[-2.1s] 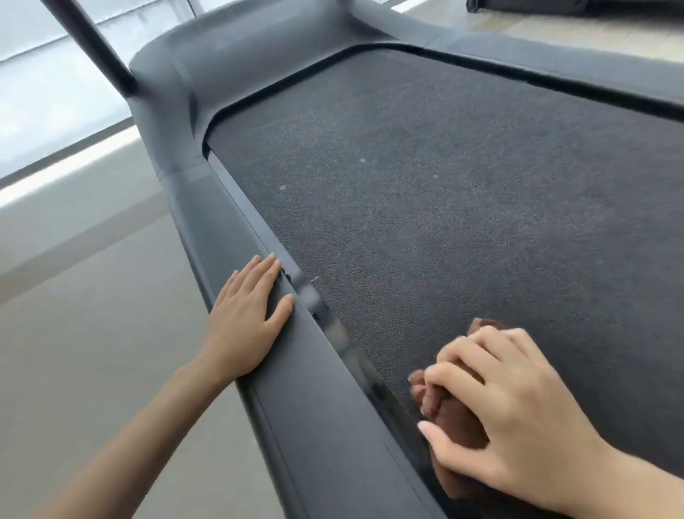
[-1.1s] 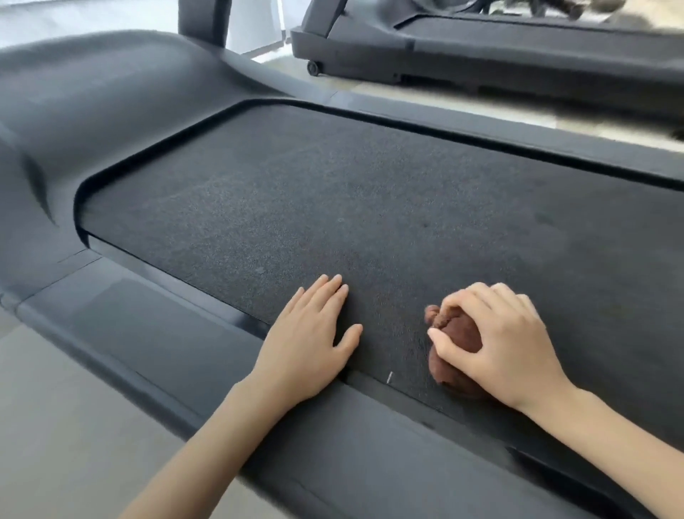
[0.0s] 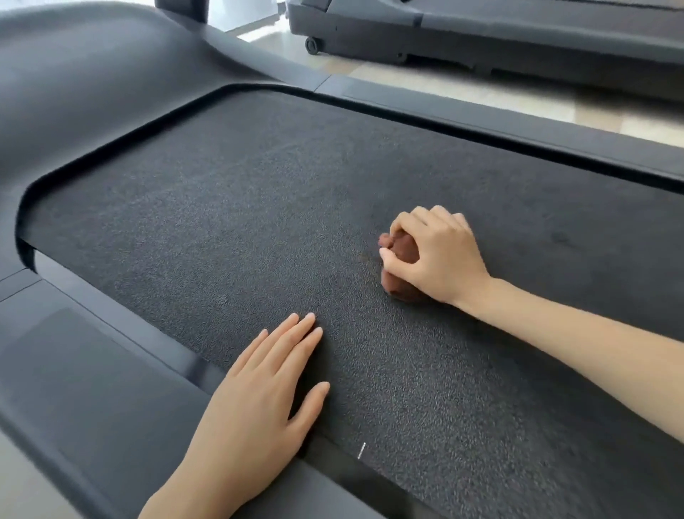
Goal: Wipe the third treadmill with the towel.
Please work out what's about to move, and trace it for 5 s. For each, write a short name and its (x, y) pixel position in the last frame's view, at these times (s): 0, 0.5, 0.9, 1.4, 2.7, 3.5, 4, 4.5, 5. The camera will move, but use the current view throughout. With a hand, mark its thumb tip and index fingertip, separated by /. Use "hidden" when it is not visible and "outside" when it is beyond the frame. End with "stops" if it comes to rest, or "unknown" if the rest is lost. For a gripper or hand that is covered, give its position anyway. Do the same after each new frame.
brown towel: (403, 264) (376, 236) (312, 224) (233, 343) (109, 237) (262, 391) (242, 340) (251, 304) (404, 470)
left hand: (329, 382)/(326, 332) (330, 375)/(325, 334) (321, 376)/(331, 331) (113, 346)/(139, 316) (31, 291)/(40, 257) (60, 302)/(63, 271) (120, 378)/(161, 311) (136, 366)/(168, 295) (162, 366)/(178, 322)
right hand: (381, 249)/(398, 241) (352, 223)/(368, 217) (299, 194)/(320, 189) (203, 330)/(225, 316) (79, 221)/(107, 214) (234, 380)/(253, 362) (210, 327)/(244, 314) (224, 282)/(252, 275) (371, 442)/(389, 422)

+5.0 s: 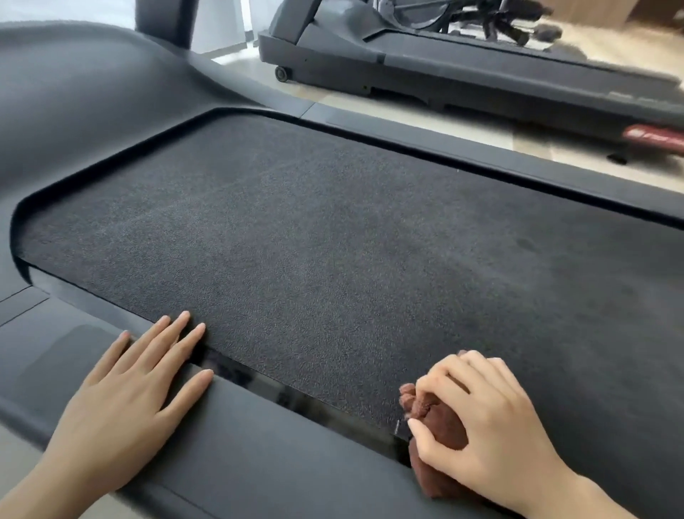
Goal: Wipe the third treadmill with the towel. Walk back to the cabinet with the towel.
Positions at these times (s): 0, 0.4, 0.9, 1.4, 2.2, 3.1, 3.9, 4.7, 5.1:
brown towel: (440, 433) (420, 299) (516, 234) (475, 343) outside hidden hidden hidden hidden
left hand: (209, 367)/(206, 329) (338, 347)/(324, 301) (406, 336)/(395, 302) (412, 330)/(392, 306) (459, 439)/(456, 380) unknown
right hand: (409, 415)/(421, 397) (400, 279)/(416, 277) (509, 211)/(520, 216) (459, 327)/(472, 323) outside unknown

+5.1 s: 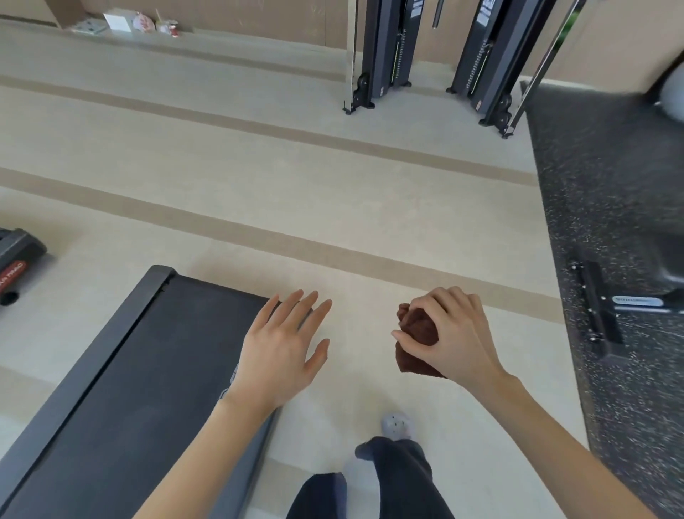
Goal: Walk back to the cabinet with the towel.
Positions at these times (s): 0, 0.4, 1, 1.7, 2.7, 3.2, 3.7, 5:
brown towel: (419, 338) (454, 253) (424, 157) (349, 85) (274, 18) outside outside outside
left hand: (323, 334)/(323, 305) (363, 253)/(354, 240) (372, 175)/(360, 172) (303, 94)/(297, 98) (250, 27)/(244, 33) (205, 11)/(201, 17) outside outside
right hand: (396, 328)/(414, 316) (434, 245)/(446, 238) (410, 148)/(416, 149) (335, 83)/(343, 79) (263, 16)/(269, 16) outside outside outside

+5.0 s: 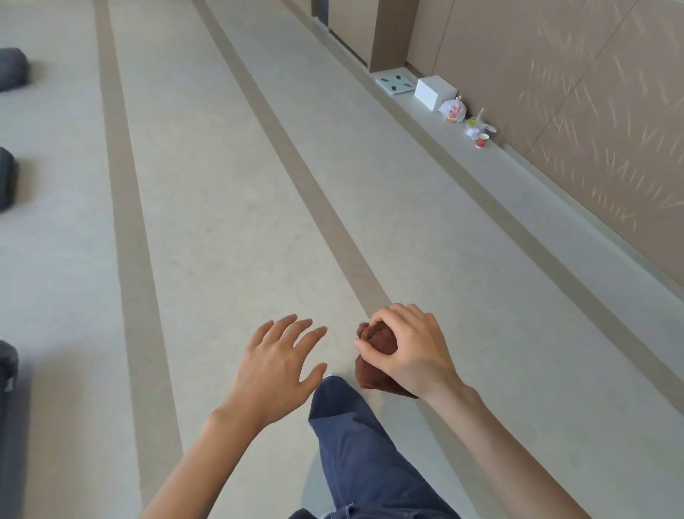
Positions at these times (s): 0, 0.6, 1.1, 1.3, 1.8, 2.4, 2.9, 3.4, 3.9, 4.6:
brown towel: (378, 356) (341, 157) (304, 70) (301, 57) (319, 9) outside outside outside outside outside
left hand: (320, 369)/(316, 339) (305, 167)/(303, 158) (276, 75)/(277, 63) (276, 60)/(278, 51) (299, 10)/(299, 4) outside outside outside outside outside
right hand: (356, 341)/(372, 334) (325, 148)/(339, 147) (294, 61)/(306, 66) (291, 46)/(302, 55) (311, 1)/(320, 7) outside outside outside outside outside

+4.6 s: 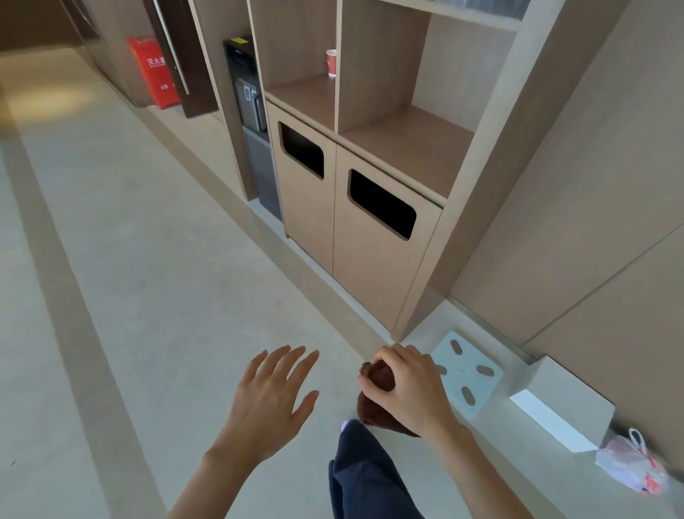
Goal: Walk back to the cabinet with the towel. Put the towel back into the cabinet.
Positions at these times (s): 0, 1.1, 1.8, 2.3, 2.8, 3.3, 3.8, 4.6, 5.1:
brown towel: (379, 395) (410, 191) (414, 160) (420, 159) (417, 150) (408, 135) (418, 129) (419, 158) (425, 157)
left hand: (317, 381)/(312, 363) (376, 197)/(381, 179) (387, 166)/(397, 158) (395, 173)/(411, 159) (404, 152)/(409, 146) (411, 120)/(415, 117) (416, 123)/(419, 116) (407, 154)/(422, 146) (402, 168)/(418, 155)
right hand: (358, 377)/(374, 370) (400, 180)/(410, 183) (406, 152)/(416, 152) (414, 176)/(424, 162) (415, 159)/(420, 153) (422, 133)/(424, 127) (432, 136)/(430, 126) (417, 170)/(430, 161) (425, 167)/(433, 161)

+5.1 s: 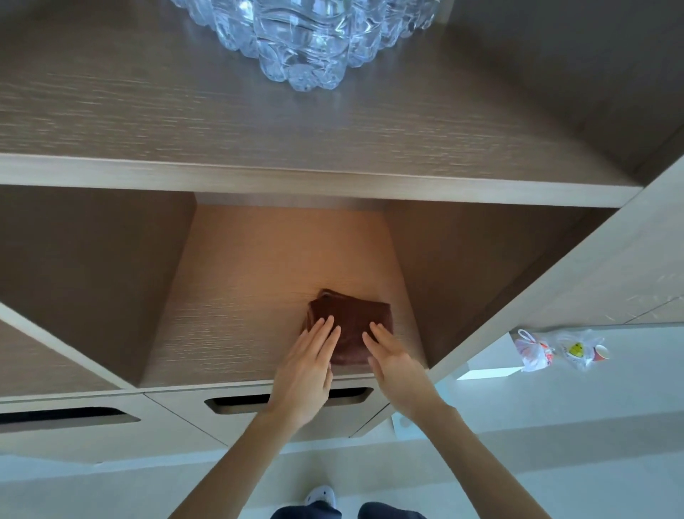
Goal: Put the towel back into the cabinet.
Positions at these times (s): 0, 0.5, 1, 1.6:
brown towel: (349, 326) (355, 285) (354, 274) (361, 239)
left hand: (329, 367)/(336, 329) (340, 313)/(341, 285) (340, 322)/(333, 295) (350, 265)/(344, 246)
right hand: (370, 350)/(363, 324) (382, 314)/(370, 283) (365, 319)/(369, 291) (370, 263)/(379, 246)

